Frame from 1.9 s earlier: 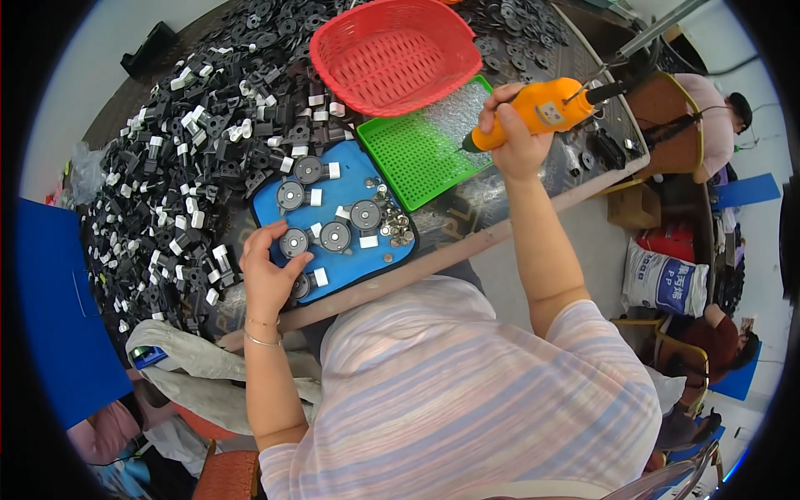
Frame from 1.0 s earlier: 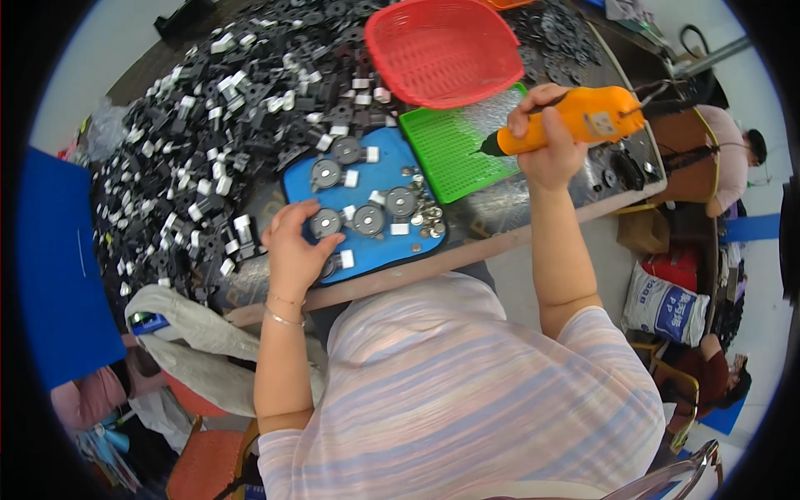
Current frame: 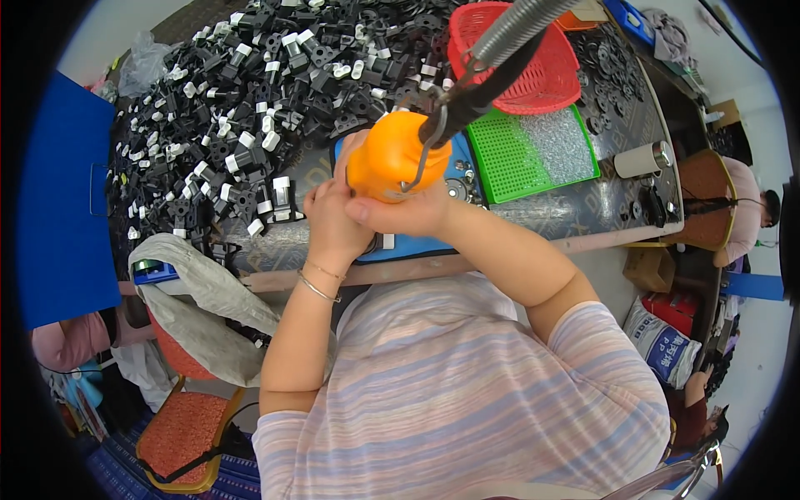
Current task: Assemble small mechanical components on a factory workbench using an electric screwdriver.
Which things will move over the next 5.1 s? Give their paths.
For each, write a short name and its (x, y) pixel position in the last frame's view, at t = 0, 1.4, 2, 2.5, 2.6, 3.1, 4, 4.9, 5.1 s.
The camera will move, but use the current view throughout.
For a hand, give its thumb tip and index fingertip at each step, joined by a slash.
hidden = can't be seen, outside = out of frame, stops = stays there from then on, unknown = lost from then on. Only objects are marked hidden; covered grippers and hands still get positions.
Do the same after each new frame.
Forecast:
orange electric screwdriver: (398, 157) (632, 172) (648, 169) (633, 163) (620, 162) (610, 154) (534, 111) (482, 89) (495, 91)
left hand: (377, 200)/(370, 182) (388, 182)/(382, 148) (471, 187)/(473, 154) (488, 180)/(494, 159) (485, 184)/(492, 159) (423, 186)/(423, 154) (395, 181)/(375, 151) (402, 175)/(390, 150) (395, 168)/(392, 155)
right hand: (337, 222)/(333, 173) (607, 159)/(610, 148) (626, 154)/(628, 139) (604, 150)/(608, 137) (589, 148)/(595, 134) (577, 140)/(584, 129) (474, 115)/(478, 92) (422, 97)/(426, 81) (432, 99)/(434, 81)

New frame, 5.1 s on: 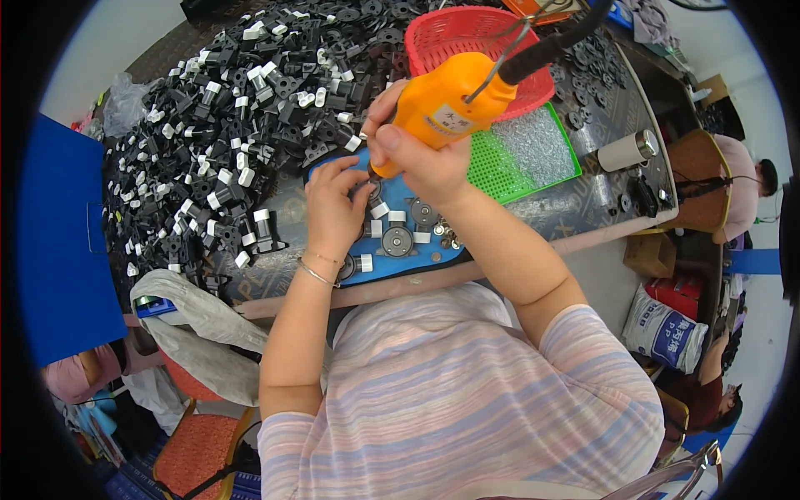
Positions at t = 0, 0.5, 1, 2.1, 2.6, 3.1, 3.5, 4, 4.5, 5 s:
orange electric screwdriver: (444, 110) (456, 116) (409, 107) (582, 152) (571, 149) (570, 146) (511, 124) (382, 118) (408, 116) (429, 119)
left hand: (369, 190)/(364, 177) (370, 189)/(362, 181) (380, 203)/(360, 174) (371, 205)/(353, 176) (368, 205)/(350, 176) (369, 205)/(352, 175) (374, 204)/(355, 176) (380, 205)/(360, 180) (381, 203)/(363, 174) (365, 194)/(359, 186)
right hand: (378, 130)/(380, 109) (386, 139)/(385, 113) (350, 137)/(357, 114) (541, 146)/(552, 130) (536, 145)/(538, 130) (534, 142)/(537, 132) (449, 142)/(448, 115) (328, 153)/(332, 125) (351, 141)/(355, 123) (366, 143)/(369, 119)

